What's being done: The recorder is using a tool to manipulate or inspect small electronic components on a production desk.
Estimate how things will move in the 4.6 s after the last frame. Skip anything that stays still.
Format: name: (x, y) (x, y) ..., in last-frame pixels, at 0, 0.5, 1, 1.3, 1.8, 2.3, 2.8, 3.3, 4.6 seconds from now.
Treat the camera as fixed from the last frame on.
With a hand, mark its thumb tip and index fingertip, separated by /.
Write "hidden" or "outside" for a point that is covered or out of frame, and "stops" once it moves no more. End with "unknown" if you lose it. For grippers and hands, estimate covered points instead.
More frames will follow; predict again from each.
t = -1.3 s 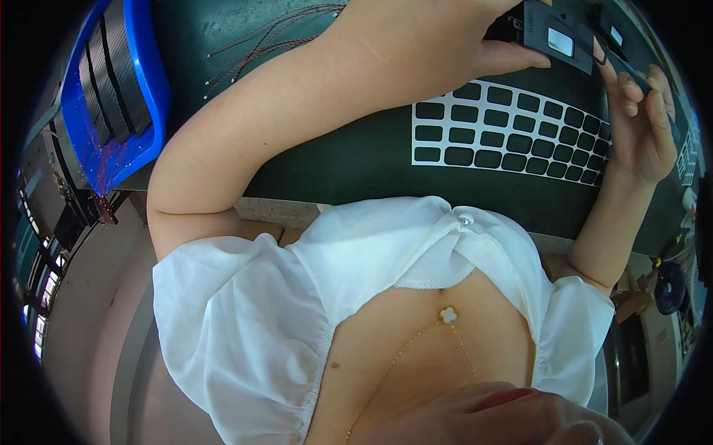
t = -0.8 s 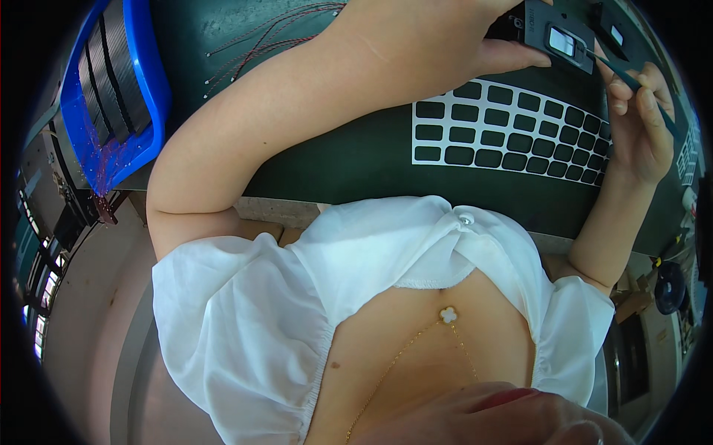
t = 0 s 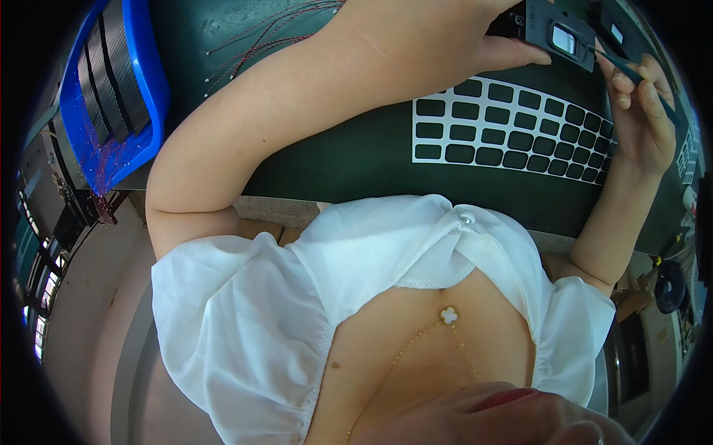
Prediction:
dark green tweezers: hidden (634, 77) (632, 75) (631, 77) (635, 89) (642, 105) (662, 102) (628, 116) hidden
black plastic panel with small window: (557, 36) (556, 36) (557, 36) (559, 37) (566, 48) (570, 54) (562, 44) (557, 41) (619, 38)
thin black adhesive gasket: hidden (563, 39) (562, 39) (561, 40) (570, 49) (573, 57) (561, 45) (562, 46) hidden
left hand: (508, 54)/(526, 16) (507, 57)/(525, 19) (510, 55)/(528, 14) (511, 53)/(529, 12) (532, 69)/(571, 26) (543, 62)/(562, 47) (533, 63)/(559, 51) (514, 48)/(525, 5) (481, 50)/(475, 19)

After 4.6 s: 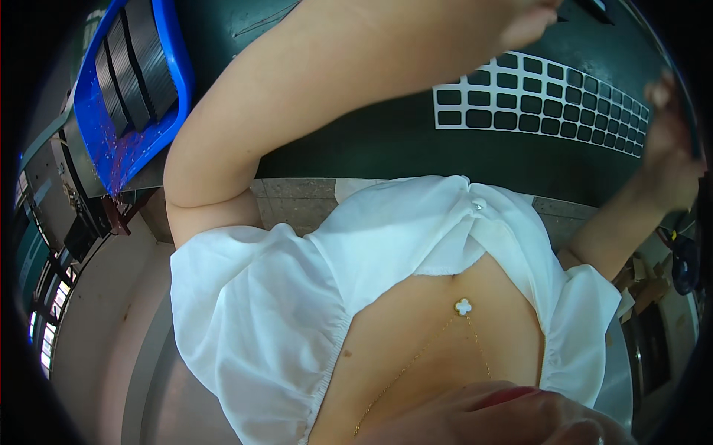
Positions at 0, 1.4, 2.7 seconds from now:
dark green tweezers: hidden (566, 157) (614, 53)
left hand: (480, 35)/(471, 10) (490, 85)/(481, 75) (511, 39)/(510, 4)

